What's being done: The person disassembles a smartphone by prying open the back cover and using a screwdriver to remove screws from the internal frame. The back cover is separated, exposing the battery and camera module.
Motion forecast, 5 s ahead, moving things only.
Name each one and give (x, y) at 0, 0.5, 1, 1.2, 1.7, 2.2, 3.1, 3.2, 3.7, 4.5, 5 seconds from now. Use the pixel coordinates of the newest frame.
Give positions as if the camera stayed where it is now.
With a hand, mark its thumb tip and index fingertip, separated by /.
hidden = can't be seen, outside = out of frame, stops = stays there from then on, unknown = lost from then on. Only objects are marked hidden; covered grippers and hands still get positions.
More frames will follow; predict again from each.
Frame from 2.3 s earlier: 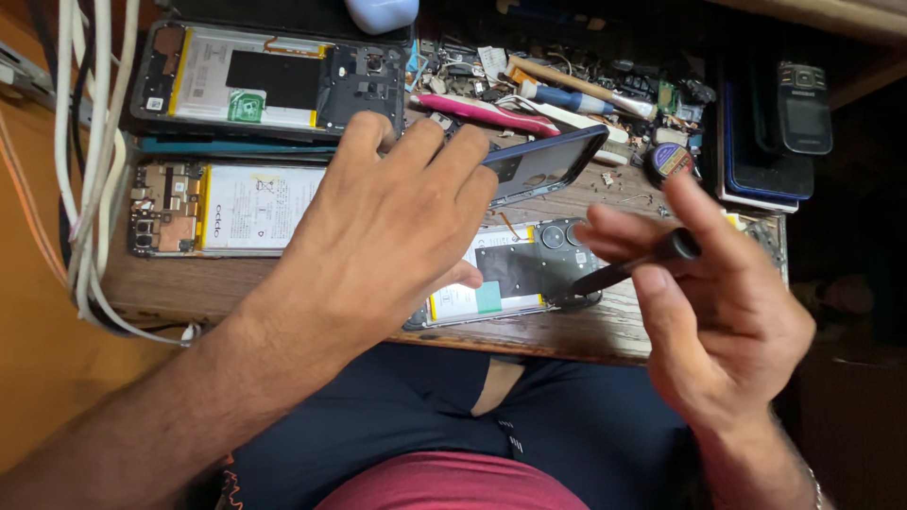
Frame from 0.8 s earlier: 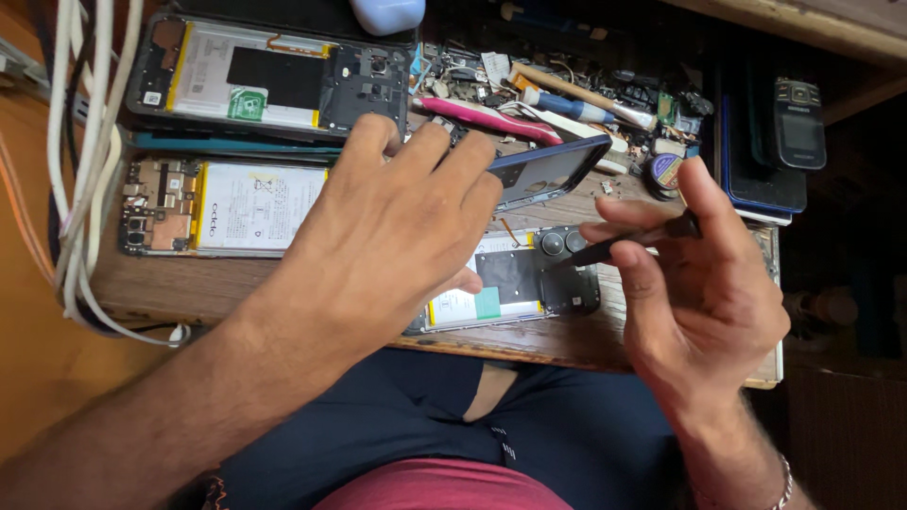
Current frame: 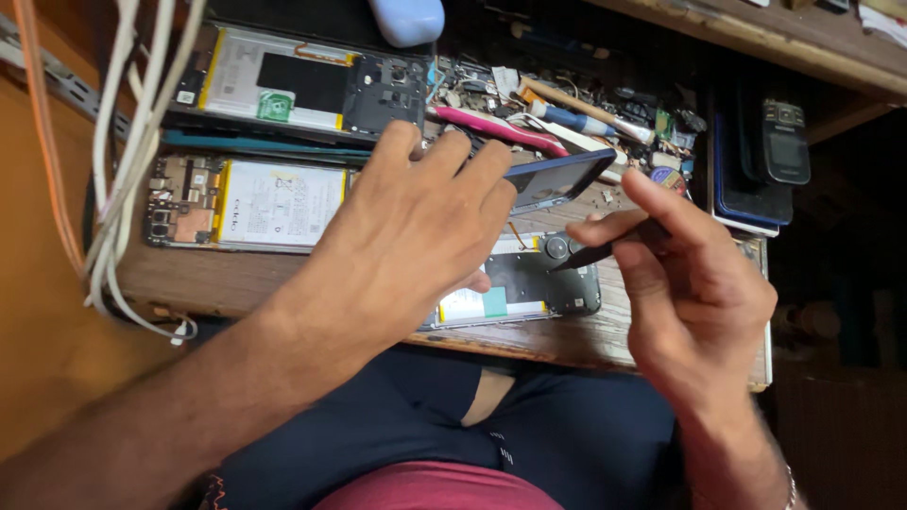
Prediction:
black precision screwdriver: (609, 248) (613, 251) (625, 246) (618, 252) (622, 251) (621, 251) (826, 222) (780, 227) (698, 277) (724, 264) (724, 264)
curved metal tweezers: hidden hidden hidden hidden hidden hidden (699, 285) (699, 285) (699, 285) (736, 262) (773, 350)
blue phone back cover: (541, 184) (546, 186) (551, 180) (553, 181) (549, 182) (549, 183) (554, 173) (555, 169) (553, 164) (565, 167) (574, 165)
left hand: (475, 282)/(468, 205) (478, 282)/(474, 211) (482, 284)/(473, 204) (484, 282)/(475, 201) (484, 284)/(476, 202) (487, 284)/(477, 206) (495, 275)/(491, 198) (496, 274)/(490, 194) (500, 269)/(494, 183) (508, 268)/(508, 181) (515, 270)/(521, 175)
right hand: (619, 248)/(639, 185) (626, 253)/(654, 180) (636, 240)/(684, 167) (600, 257)/(646, 187) (643, 246)/(677, 168) (627, 241)/(675, 170) (785, 222)/(865, 166) (758, 254)/(797, 194) (696, 282)/(700, 250) (717, 271)/(759, 250) (707, 315)/(712, 300)

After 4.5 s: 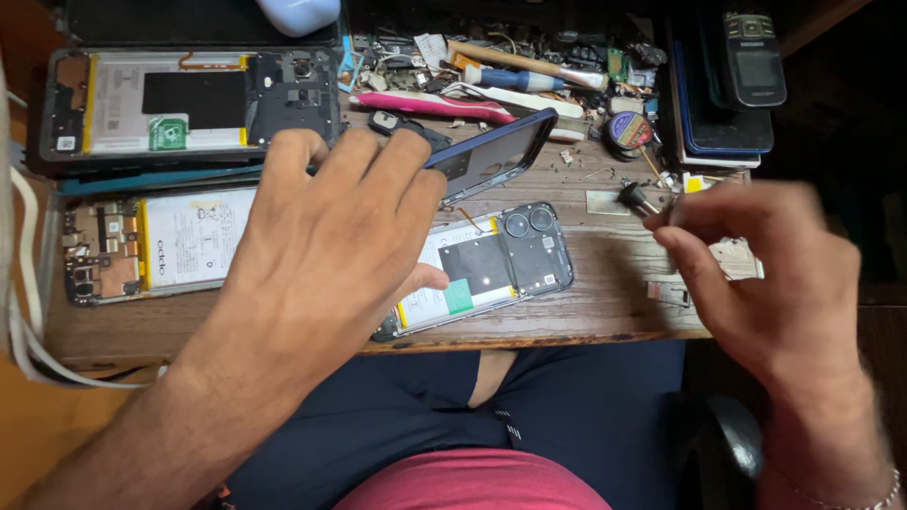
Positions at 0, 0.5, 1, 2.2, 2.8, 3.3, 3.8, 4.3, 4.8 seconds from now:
curved metal tweezers: (680, 227) (735, 314) (655, 350) (680, 295) (676, 295) (689, 280) (691, 283) (699, 273) (741, 252)
left hand: (443, 281)/(414, 191) (448, 282)/(425, 184) (448, 282)/(426, 175) (451, 277)/(410, 177) (436, 281)/(402, 199) (449, 282)/(423, 184) (456, 283)/(439, 180) (461, 280)/(439, 180) (460, 276)/(432, 184)
right hand: (670, 234)/(709, 203) (669, 281)/(672, 264) (617, 322)/(646, 311) (650, 306)/(670, 285) (639, 292)/(659, 268) (649, 285)/(671, 266) (645, 286)/(668, 270) (658, 278)/(680, 264) (694, 250)/(726, 235)

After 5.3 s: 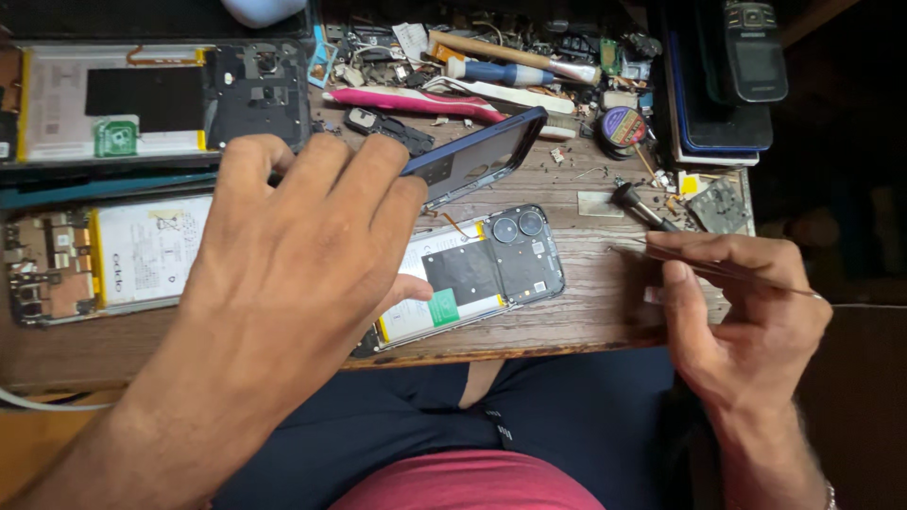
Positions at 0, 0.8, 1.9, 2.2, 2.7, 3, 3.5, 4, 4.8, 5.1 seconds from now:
curved metal tweezers: (719, 271) (676, 266) (642, 230) (647, 235) (635, 223) (678, 214) (735, 247) (737, 238) (656, 217) (623, 221)
left hand: (428, 294)/(395, 189) (430, 294)/(391, 198) (420, 298)/(380, 206) (424, 299)/(383, 210) (426, 302)/(387, 211) (422, 297)/(385, 209) (427, 293)/(387, 194) (431, 290)/(390, 189) (424, 287)/(383, 194) (423, 287)/(387, 198)
right hand: (675, 263)/(706, 246) (630, 270)/(657, 246) (603, 250)/(604, 243) (620, 246)/(617, 232) (613, 239)/(609, 223) (640, 226)/(650, 208) (699, 250)/(719, 228) (680, 239)/(706, 217) (614, 228)/(619, 211) (601, 231)/(603, 221)

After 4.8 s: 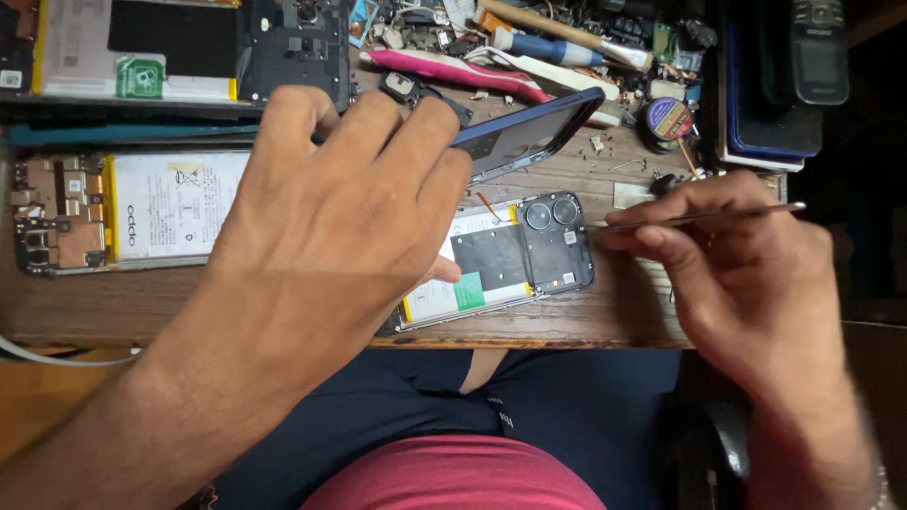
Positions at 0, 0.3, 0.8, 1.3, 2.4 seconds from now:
curved metal tweezers: (694, 218) (659, 220) (686, 181) (700, 211) (700, 212)
right hand: (648, 226)/(655, 209) (634, 228)/(638, 218) (656, 193)/(656, 186) (652, 225)/(664, 202) (656, 219)/(666, 218)

